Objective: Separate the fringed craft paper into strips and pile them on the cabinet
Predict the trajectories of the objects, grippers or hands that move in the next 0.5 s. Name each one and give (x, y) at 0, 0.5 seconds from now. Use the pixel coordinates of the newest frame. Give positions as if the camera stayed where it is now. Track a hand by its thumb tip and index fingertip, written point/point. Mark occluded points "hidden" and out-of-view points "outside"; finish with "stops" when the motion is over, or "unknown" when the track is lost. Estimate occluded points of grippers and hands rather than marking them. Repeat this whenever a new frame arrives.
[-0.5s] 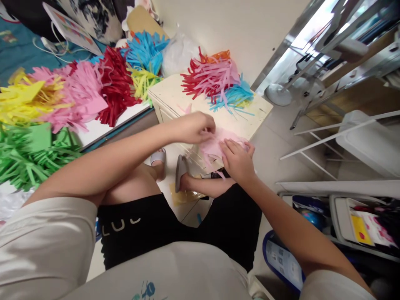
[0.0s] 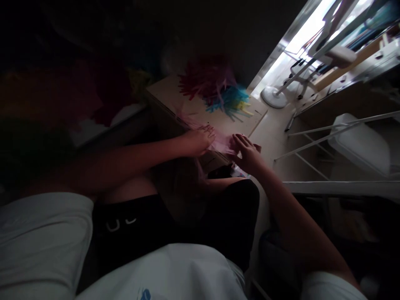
right hand: (228, 152)/(229, 136) (255, 133)/(250, 129)

